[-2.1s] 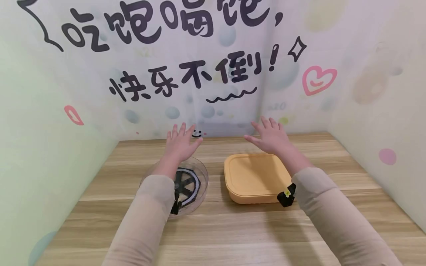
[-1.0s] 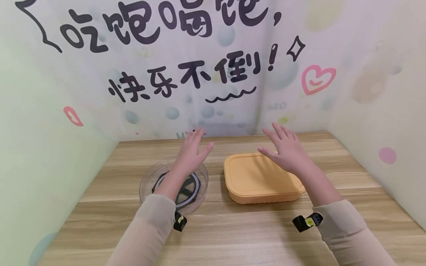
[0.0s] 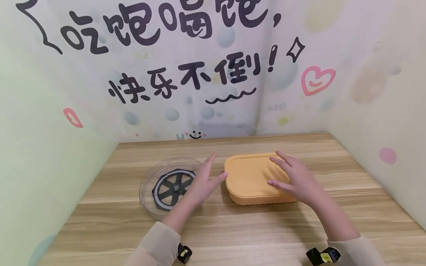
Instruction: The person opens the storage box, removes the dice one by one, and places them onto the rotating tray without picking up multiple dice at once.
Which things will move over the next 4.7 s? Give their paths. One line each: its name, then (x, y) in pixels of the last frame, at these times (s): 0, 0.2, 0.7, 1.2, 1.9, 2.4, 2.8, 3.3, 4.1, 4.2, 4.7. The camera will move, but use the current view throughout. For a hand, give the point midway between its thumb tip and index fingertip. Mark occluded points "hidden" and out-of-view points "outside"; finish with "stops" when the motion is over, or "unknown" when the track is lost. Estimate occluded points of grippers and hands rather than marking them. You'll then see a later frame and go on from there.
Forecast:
left hand: (221, 162) (224, 167) (229, 176) (231, 181) stops
right hand: (268, 170) (268, 175) (267, 184) (269, 188) stops

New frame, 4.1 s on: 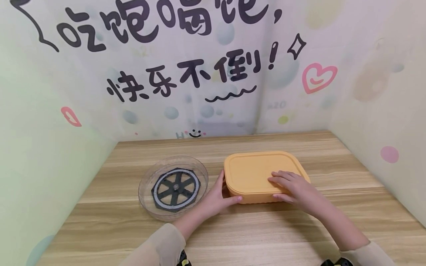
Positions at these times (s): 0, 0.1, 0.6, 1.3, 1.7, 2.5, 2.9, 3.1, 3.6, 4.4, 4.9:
orange plastic lid: (265, 171) (265, 171) (265, 171) (266, 167) (266, 162) (267, 153) (267, 149) (268, 145) (274, 141) (289, 136) (301, 136)
right hand: (270, 188) (270, 188) (270, 187) (270, 182) (270, 176) (277, 164) (278, 160) (281, 156) (289, 150) (306, 144) (322, 138)

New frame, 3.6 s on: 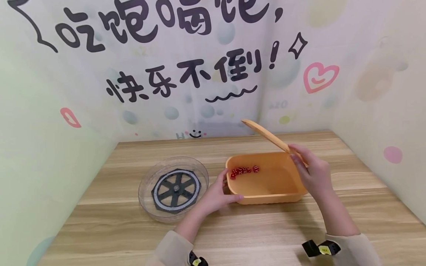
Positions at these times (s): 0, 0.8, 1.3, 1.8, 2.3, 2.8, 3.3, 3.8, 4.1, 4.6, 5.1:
orange plastic lid: (276, 142) (290, 137) (303, 137) (312, 140) (319, 143) (324, 148) (332, 155) (329, 162) (329, 164) (327, 168) (325, 171)
right hand: (290, 151) (308, 145) (324, 139) (337, 137) (345, 137) (351, 140) (361, 146) (355, 149) (351, 152) (348, 156) (342, 160)

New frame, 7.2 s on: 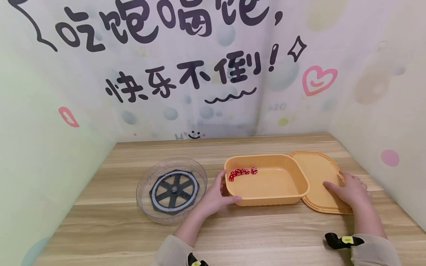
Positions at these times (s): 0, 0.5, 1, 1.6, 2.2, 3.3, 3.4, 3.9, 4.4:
left hand: (232, 181) (231, 181) (231, 179) (226, 172) (220, 167) (176, 174) (170, 174) (145, 175) (136, 179)
right hand: (332, 175) (332, 167) (328, 159) (314, 155) (297, 157) (267, 170) (266, 171) (262, 172) (258, 174)

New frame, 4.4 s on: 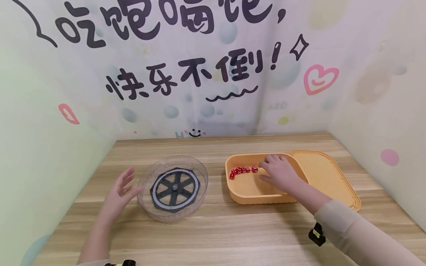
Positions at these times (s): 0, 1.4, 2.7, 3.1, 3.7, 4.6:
red die with white dots: (255, 169) (255, 169) (257, 170) (256, 170) (253, 169) (241, 169)
left hand: (136, 177) (141, 191) stops
right hand: (259, 173) (255, 171) (255, 172) (255, 171) (252, 170) (239, 170)

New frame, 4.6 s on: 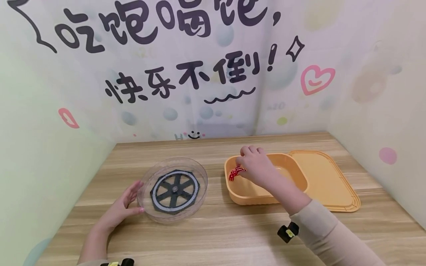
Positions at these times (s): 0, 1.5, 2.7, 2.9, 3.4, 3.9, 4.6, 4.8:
red die with white dots: (240, 169) (207, 181) (193, 192) stops
right hand: (238, 171) (206, 182) (192, 192) (192, 192) (192, 190) (195, 187) (205, 185) (209, 185)

